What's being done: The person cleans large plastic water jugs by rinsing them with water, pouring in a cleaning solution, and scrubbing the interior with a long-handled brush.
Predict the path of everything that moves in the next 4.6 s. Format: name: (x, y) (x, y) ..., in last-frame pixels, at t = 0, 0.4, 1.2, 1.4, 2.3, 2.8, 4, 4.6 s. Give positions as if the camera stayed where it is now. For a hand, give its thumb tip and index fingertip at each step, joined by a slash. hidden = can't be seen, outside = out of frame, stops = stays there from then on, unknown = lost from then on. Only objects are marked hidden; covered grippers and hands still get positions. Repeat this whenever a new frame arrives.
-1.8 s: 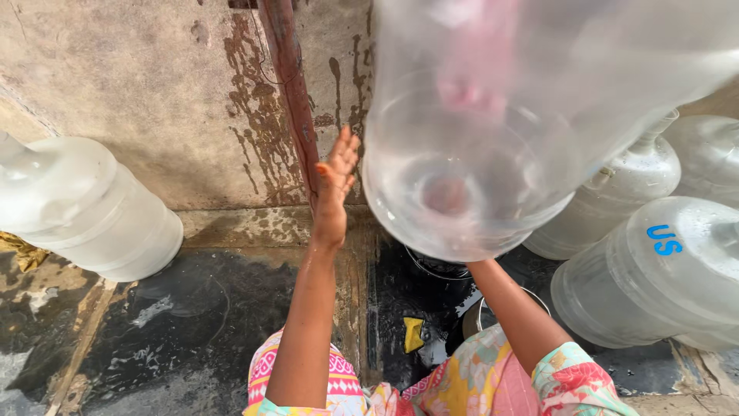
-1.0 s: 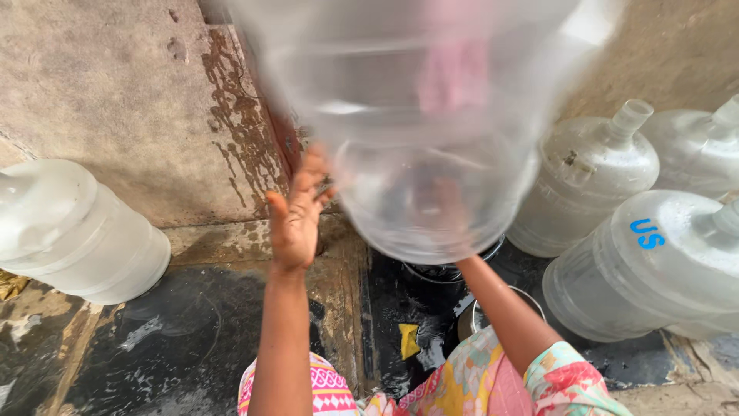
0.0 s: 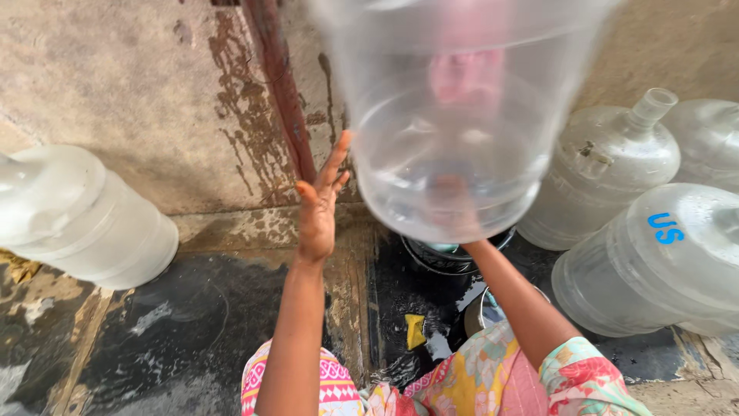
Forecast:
clear plastic water jug: (456, 87) (369, 116) (496, 102) (316, 136) (360, 126) (505, 114) (382, 116) (447, 94)
left hand: (296, 184)/(328, 136) (245, 183)/(266, 150) (259, 167)/(276, 130) (221, 180)/(251, 145) (252, 183)/(276, 148) (318, 186)/(325, 127) (262, 176)/(292, 151) (313, 167)/(326, 156)
right hand: (424, 213)/(432, 176) (411, 235)/(411, 195) (435, 222)/(437, 183) (405, 242)/(407, 203) (410, 237)/(412, 197) (430, 234)/(433, 195) (400, 226)/(404, 193) (394, 218)/(402, 195)

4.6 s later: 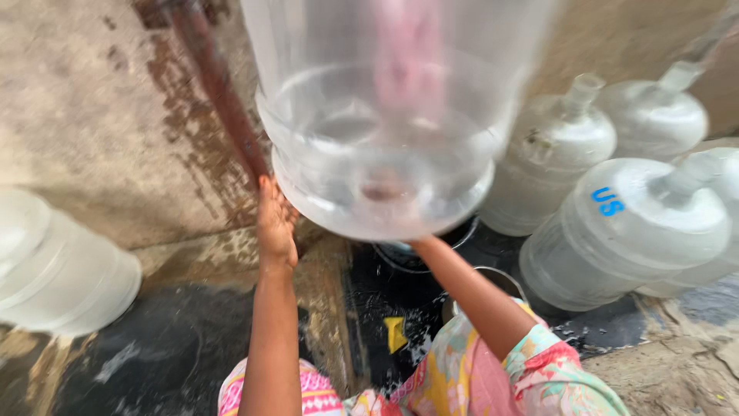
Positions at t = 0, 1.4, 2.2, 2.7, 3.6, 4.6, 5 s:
clear plastic water jug: (393, 87) (415, 50) (359, 85) (376, 84) (519, 163) outside outside
left hand: (264, 181)/(282, 168) (321, 199)/(351, 187) (332, 191)/(354, 182) (336, 186)/(354, 180) (309, 169)/(277, 145) outside outside
right hand: (364, 217)/(369, 193) (362, 184)/(382, 161) (355, 196)/(370, 184) (356, 196)/(368, 189) (581, 251)/(509, 215) (705, 312)/outside (709, 310)/outside

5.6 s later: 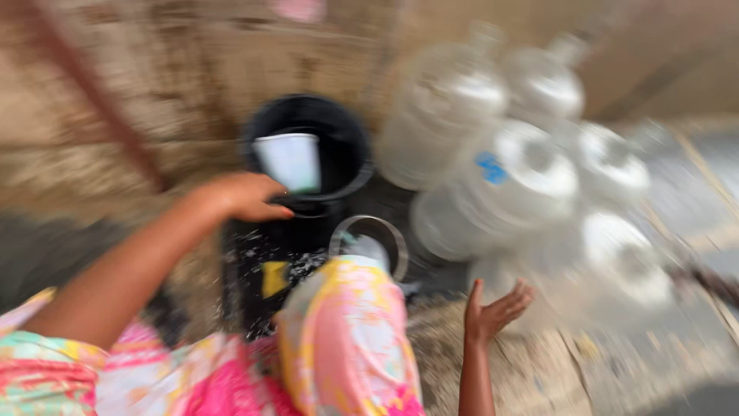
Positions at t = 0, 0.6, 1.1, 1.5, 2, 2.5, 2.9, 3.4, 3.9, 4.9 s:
cloudy plastic water jug: outside outside outside outside (59, 221) (121, 211) (141, 197) (150, 192) (155, 179) (148, 189)
small steel pot: (368, 245) (368, 245) (368, 245) (368, 245) (368, 245) (368, 245) (359, 231) (337, 233) (344, 241) (344, 241)
left hand: (285, 221)/(278, 201) outside outside outside (100, 183)/(71, 181) (161, 169)/(136, 172) (163, 170)/(139, 177) (168, 172)/(146, 175) (190, 175)/(129, 139) (195, 171)/(97, 128)
right hand: (479, 277)/(524, 276) (166, 199)/(147, 182) (47, 114)/(40, 88) (5, 135)/(16, 117) (141, 199)/(145, 163) (344, 231)/(356, 239) (333, 249)/(344, 247) (308, 236)/(317, 240) (329, 256)/(343, 238) (343, 214)/(338, 227)

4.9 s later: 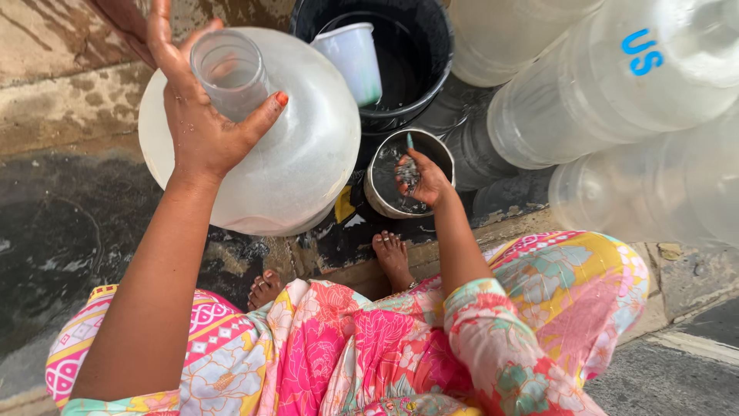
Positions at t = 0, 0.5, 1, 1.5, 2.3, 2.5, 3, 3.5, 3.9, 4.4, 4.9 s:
cloudy plastic water jug: (254, 136) (249, 144) (250, 157) (243, 159) (249, 160) (250, 161) (255, 160) (254, 153) (251, 131) (255, 122) (248, 132)
handful of dark gravel: (408, 174) (414, 165) (369, 32) (309, 0) (277, 26) (274, 37) hidden hidden hidden hidden hidden
left hand: (280, 96)/(162, 22) (287, 104)/(236, 32) (297, 111)/(255, 55) (302, 108)/(257, 51) (307, 110)/(267, 52) (308, 110)/(267, 51) (312, 112)/(267, 49) (298, 111)/(253, 62) (280, 104)/(239, 62) (271, 105)/(230, 61) (271, 102)/(231, 62)
right hand: (411, 149)/(405, 164) (426, 150)/(421, 147) (394, 3)/outside outside outside outside/(256, 5) outside (387, 163)/(389, 160) (375, 177)/(388, 157) (374, 195)/(384, 186) (372, 191)/(369, 189)

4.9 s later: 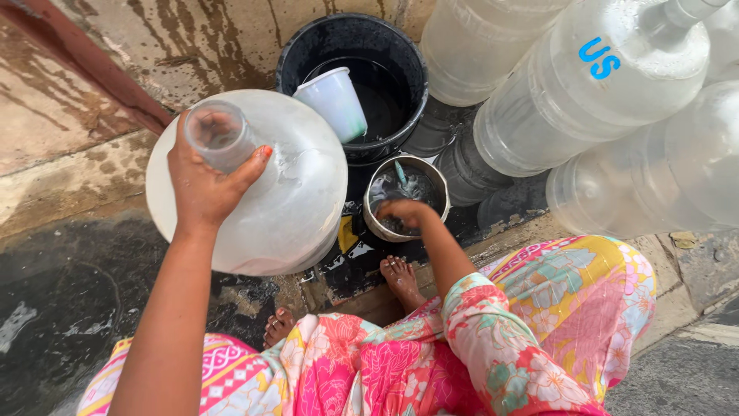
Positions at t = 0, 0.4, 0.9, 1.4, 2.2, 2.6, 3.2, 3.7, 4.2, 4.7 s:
cloudy plastic water jug: (248, 183) (242, 189) (243, 192) (239, 198) (235, 208) (238, 208) (237, 211) (243, 209) (234, 210) (227, 191)
handful of dark gravel: hidden (410, 192) (413, 193) (414, 182) (239, 64) (232, 78) (233, 88) hidden hidden hidden
left hand: (265, 153)/(226, 124) (264, 153)/(222, 122) (262, 150)/(220, 119) (266, 150)/(222, 118) (269, 149)/(228, 114) (270, 151)/(233, 118) (271, 152)/(233, 115) (278, 152)/(213, 89) (275, 153)/(205, 88) (254, 148)/(200, 107)
right hand: (379, 216)/(377, 215) (423, 170)/(409, 179) (413, 171)/(410, 173) (424, 165)/(416, 159) (245, 2)/(223, 26) (227, 35)/(213, 47) (235, 23)/(198, 60) (224, 9)/(172, 61) (389, 122)/(369, 131) (381, 194)/(394, 182)

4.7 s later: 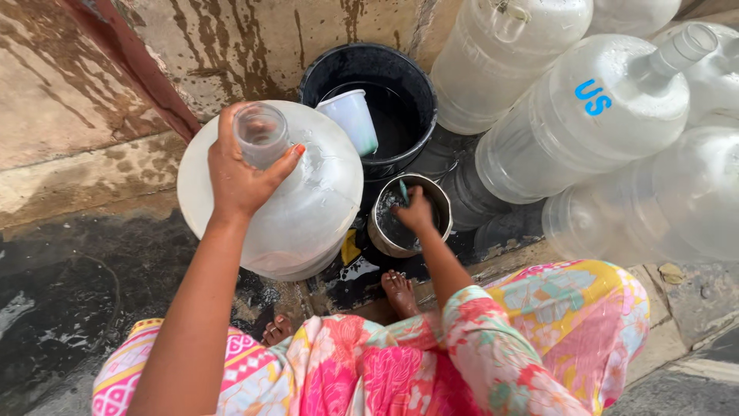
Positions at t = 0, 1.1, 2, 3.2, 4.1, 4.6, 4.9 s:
cloudy plastic water jug: (273, 188) (286, 213) (275, 189) (265, 193) (270, 189) (273, 188) (281, 187)
teal and purple toothbrush: (404, 193) (374, 6) (252, 98) (266, 98) (297, 82) (268, 138) (273, 132)
left hand: (301, 150)/(258, 108) (326, 157)/(290, 124) (298, 153)/(257, 95) (298, 160)/(271, 113) (301, 175)/(287, 127) (298, 186)/(277, 124) (307, 187)/(284, 124)
right hand: (397, 207)/(410, 196) outside (237, 88)/(264, 90) (270, 61)/(275, 69) (291, 28)/(302, 48) (270, 120)/(263, 111) (252, 101)/(275, 107)

